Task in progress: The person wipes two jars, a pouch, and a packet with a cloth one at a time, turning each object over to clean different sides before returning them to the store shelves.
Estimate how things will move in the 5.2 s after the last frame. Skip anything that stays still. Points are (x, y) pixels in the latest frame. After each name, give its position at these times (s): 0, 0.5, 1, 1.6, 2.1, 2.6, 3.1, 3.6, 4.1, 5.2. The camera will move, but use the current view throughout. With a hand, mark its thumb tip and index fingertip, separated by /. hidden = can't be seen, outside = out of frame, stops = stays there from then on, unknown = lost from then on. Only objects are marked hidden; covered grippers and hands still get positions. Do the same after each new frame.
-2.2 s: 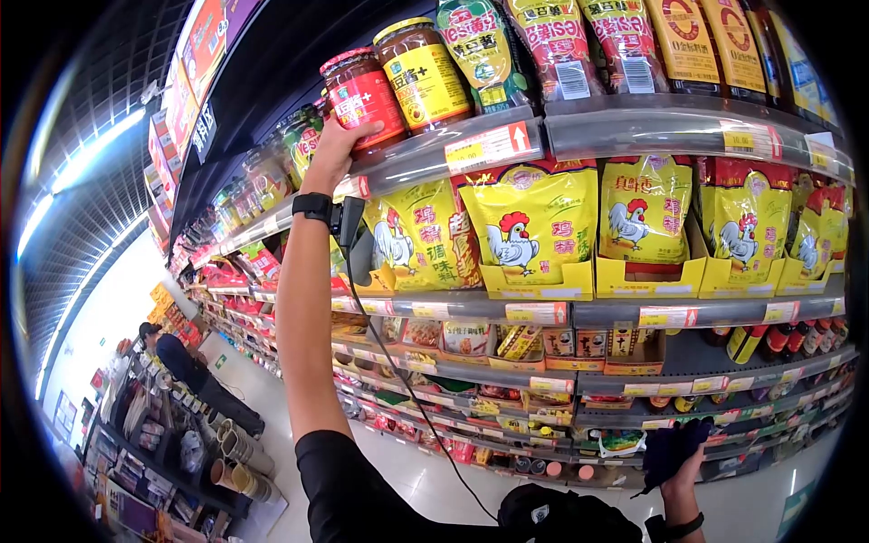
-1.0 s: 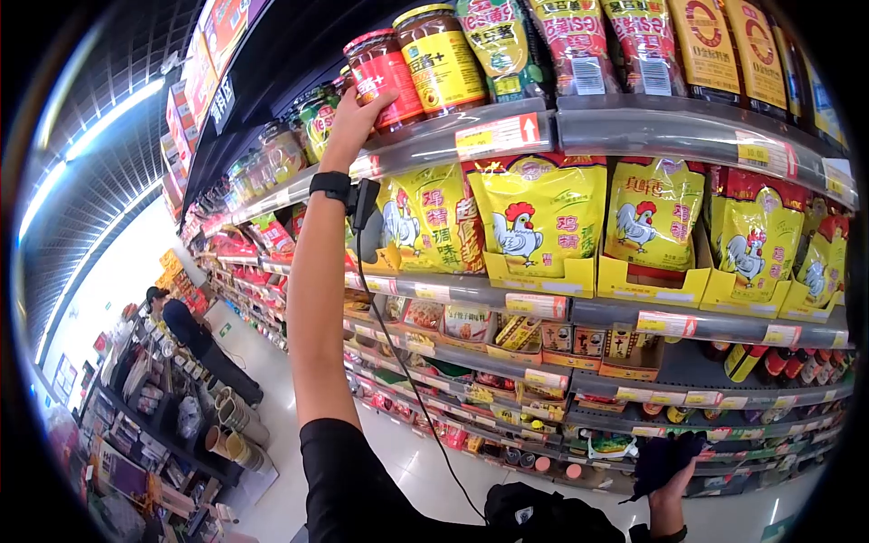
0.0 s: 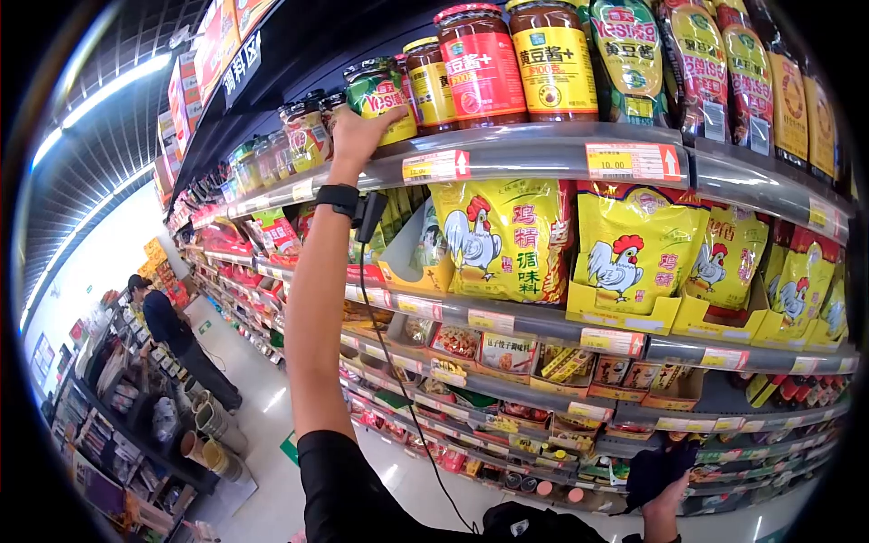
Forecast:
green and yellow label sauce jar: (380, 103) (305, 120) (422, 472) (433, 516) (450, 524) (494, 518) (528, 518) (512, 498) (463, 490) (416, 453)
purple cloth: (659, 471) (669, 502) (619, 517) (485, 515) (459, 501) (523, 497) (571, 486) (553, 493) (493, 487) (456, 465)
left hand: (398, 112)/(365, 115) (302, 113)/(297, 109) (433, 521)/(416, 461) (411, 540)/(429, 496) (420, 537)/(449, 508) (480, 535)/(493, 501) (537, 536)/(529, 503) (522, 518)/(511, 487) (459, 499)/(462, 475) (425, 479)/(412, 443)
right hand: (691, 449)/(671, 445) (704, 481)/(690, 474) (645, 496)/(621, 495) (486, 518)/(495, 498) (460, 511)/(461, 492) (528, 495)/(517, 482) (575, 477)/(565, 469) (539, 500)/(548, 463) (482, 489)/(492, 471) (457, 458)/(438, 455)

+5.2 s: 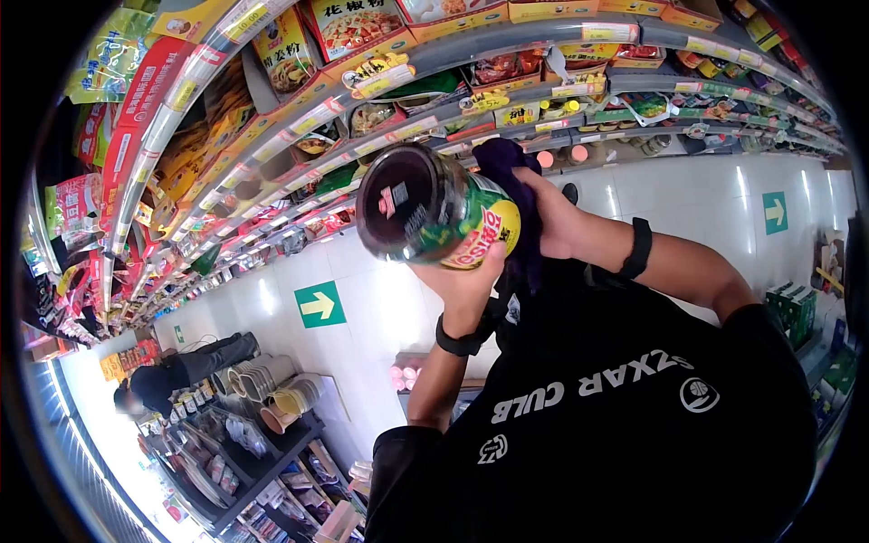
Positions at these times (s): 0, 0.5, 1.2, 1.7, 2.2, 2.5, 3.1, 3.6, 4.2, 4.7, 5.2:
green and yellow label sauce jar: (441, 210) (450, 239) (459, 267) (525, 234) (692, 191) (699, 161) (577, 173) (393, 208) (398, 190) (496, 163) (548, 112)
purple cloth: (511, 183) (498, 187) (498, 195) (552, 194) (630, 140) (654, 180) (608, 151) (506, 169) (469, 135) (531, 147) (584, 104)
left hand: (501, 239)/(426, 202) (495, 290)/(356, 202) (472, 296)/(404, 250) (555, 242)/(487, 242) (697, 228)/(614, 163) (702, 193)/(641, 102) (543, 197)/(478, 148) (329, 220)/(324, 184) (378, 214)/(345, 155) (472, 192)/(434, 120) (549, 121)/(482, 67)
right hand: (505, 170)/(472, 188) (495, 175)/(463, 188) (496, 192)/(481, 201) (550, 214)/(505, 178) (629, 131)/(607, 159) (639, 112)/(607, 134) (596, 108)/(557, 122) (498, 172)/(464, 136) (471, 124)/(438, 141) (525, 122)/(487, 143) (587, 101)/(555, 80)

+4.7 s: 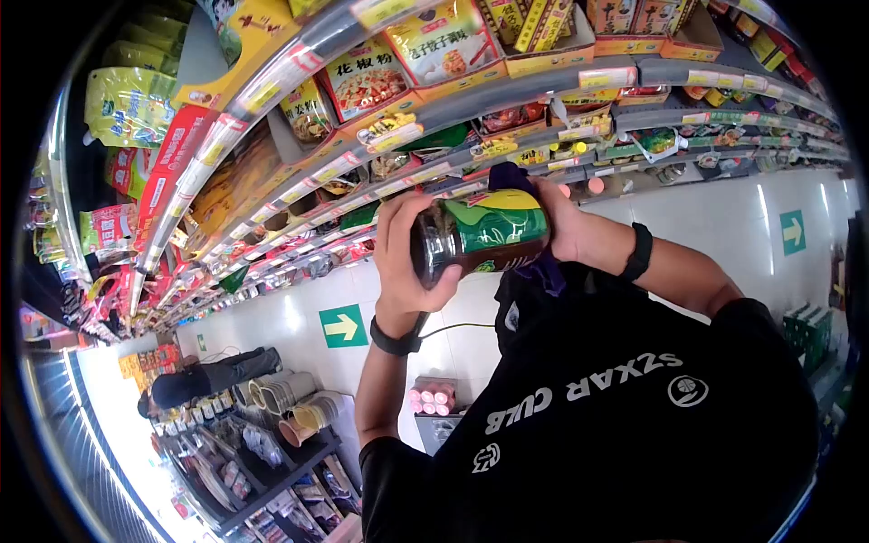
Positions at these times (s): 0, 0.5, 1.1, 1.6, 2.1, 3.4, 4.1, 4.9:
green and yellow label sauce jar: (481, 236) (526, 190) (616, 221) (640, 227) (588, 195) (639, 217) (597, 214) (550, 193)
purple cloth: (527, 204) (568, 169) (623, 195) (588, 165) (603, 173) (604, 187) (602, 181) (605, 156)
left hand: (460, 262)/(428, 199) (523, 202)/(463, 155) (617, 240)/(602, 181) (637, 270)/(589, 225) (576, 221)/(465, 172) (651, 309)/(581, 137) (654, 285)/(560, 197) (628, 235)/(530, 201)
right hand: (521, 181)/(487, 200) (570, 168)/(542, 147) (622, 202)/(578, 129) (590, 144)/(555, 155) (606, 141)/(560, 146) (599, 161)/(554, 184) (604, 163)/(546, 184) (616, 142)/(543, 142)

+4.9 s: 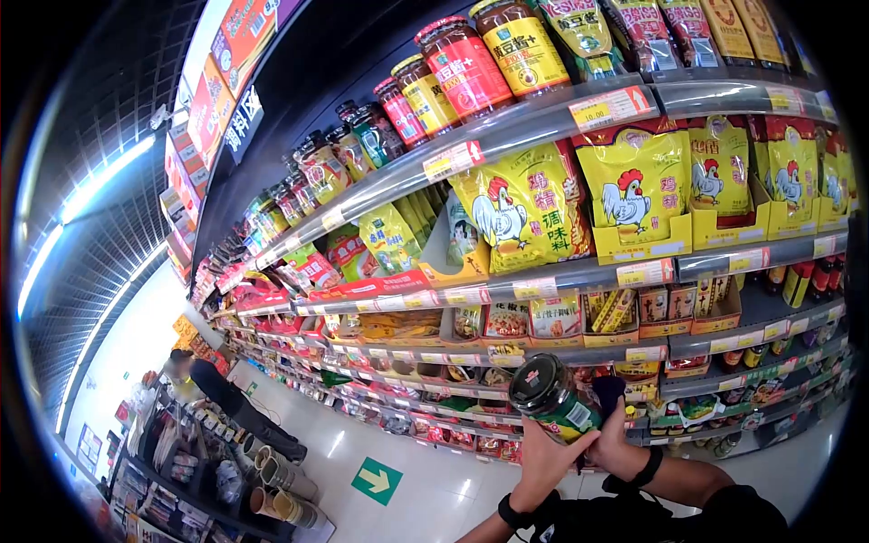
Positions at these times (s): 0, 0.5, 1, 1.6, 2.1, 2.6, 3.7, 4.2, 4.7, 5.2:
green and yellow label sauce jar: (555, 399) (528, 392) (393, 293) (333, 153) (348, 136) (362, 138) stops
purple cloth: (608, 398) (597, 413) (639, 403) (671, 411) (687, 394) (675, 391) (675, 401) (683, 403) (698, 422) (698, 420)
white and green seasoning pouch: (460, 228) (460, 228) (460, 228) (460, 228) (460, 228) (460, 228) (460, 228) (460, 228) (459, 222) (441, 231)
left hand: (591, 433)/(547, 402) (560, 418)/(519, 383) (424, 326)/(379, 289) (354, 166)/(326, 150) (363, 140)/(342, 136) (378, 146)/(355, 148) (315, 186)/(304, 186) (462, 220)/(450, 218) (475, 235)/(454, 247) (425, 216)/(438, 228)
right hand: (616, 389)/(576, 383) (617, 390)/(588, 386) (664, 378)/(640, 382) (690, 389)/(673, 387) (708, 372)/(689, 370) (695, 373)/(677, 368) (697, 380)/(676, 377) (705, 384)/(683, 380) (718, 402)/(697, 398) (721, 399)/(698, 396)

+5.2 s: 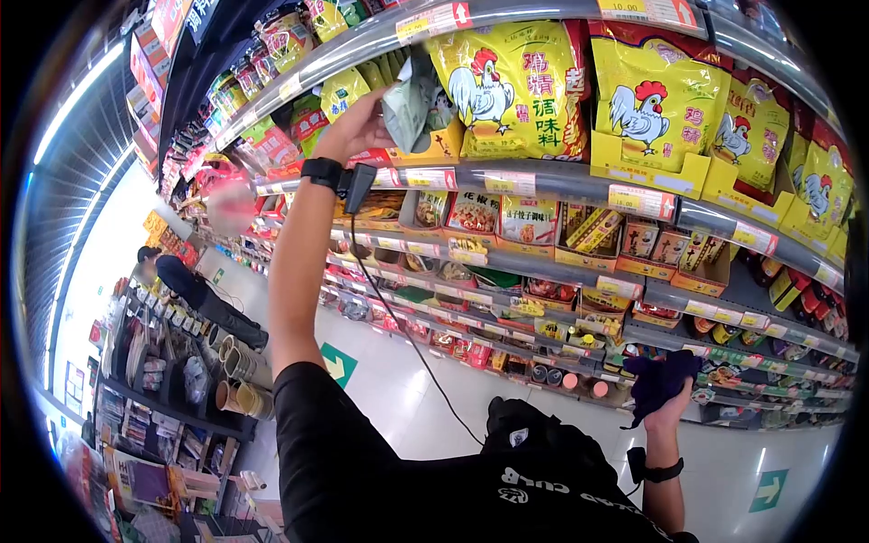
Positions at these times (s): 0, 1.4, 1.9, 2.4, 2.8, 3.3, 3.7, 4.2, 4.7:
purple cloth: (660, 381) (461, 335) (473, 348) (472, 341) (469, 351) (476, 350) (509, 321) (442, 298) (436, 319)
white and green seasoning pouch: (409, 103) (424, 306) (458, 315) (456, 319) (435, 320) (441, 318) (462, 316) (440, 318) (426, 341)
left hand: (393, 85)/(407, 100) (402, 303)/(447, 314) (454, 337)/(451, 316) (430, 333)/(430, 323) (408, 315)/(428, 321) (415, 311)/(435, 314) (432, 309)/(457, 311) (422, 318)/(447, 318) (413, 325)/(449, 335)
right hand: (687, 369)/(665, 355) (470, 333)/(475, 304) (461, 350)/(472, 336) (468, 342)/(474, 331) (463, 345)/(471, 329) (470, 337)/(476, 327) (530, 298)/(525, 286) (445, 318)/(431, 294) (441, 335)/(423, 317)

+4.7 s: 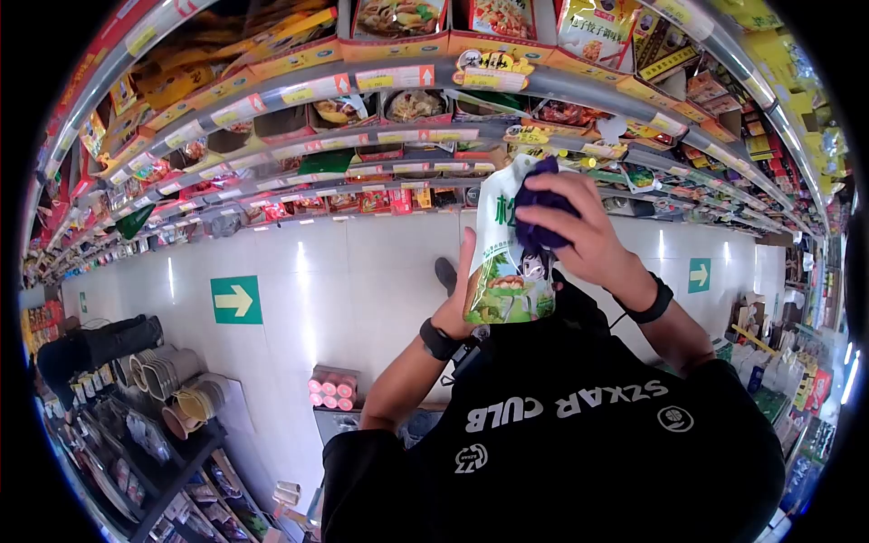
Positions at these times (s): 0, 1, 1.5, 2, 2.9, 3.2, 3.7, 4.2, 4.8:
purple cloth: (543, 208) (665, 236) (706, 202) (702, 255) (641, 290) (612, 308) (513, 347) (552, 317) (647, 201)
white and green seasoning pouch: (512, 244) (639, 217) (681, 225) (623, 205) (571, 304) (552, 329) (516, 351) (497, 299) (610, 203)
left hand: (466, 224)/(532, 219) (618, 206)/(636, 207) (669, 211)/(679, 203) (635, 246)/(622, 228) (535, 288)/(555, 273) (504, 318)/(539, 299) (470, 339)/(499, 310) (445, 318)/(478, 263) (587, 193)/(590, 170)
right hand: (554, 231)/(527, 213) (661, 259)/(665, 249) (703, 216)/(709, 206) (699, 269)/(706, 264) (643, 277)/(641, 264) (613, 318)/(609, 306) (520, 336)/(512, 336) (561, 318)/(566, 309) (650, 206)/(654, 181)

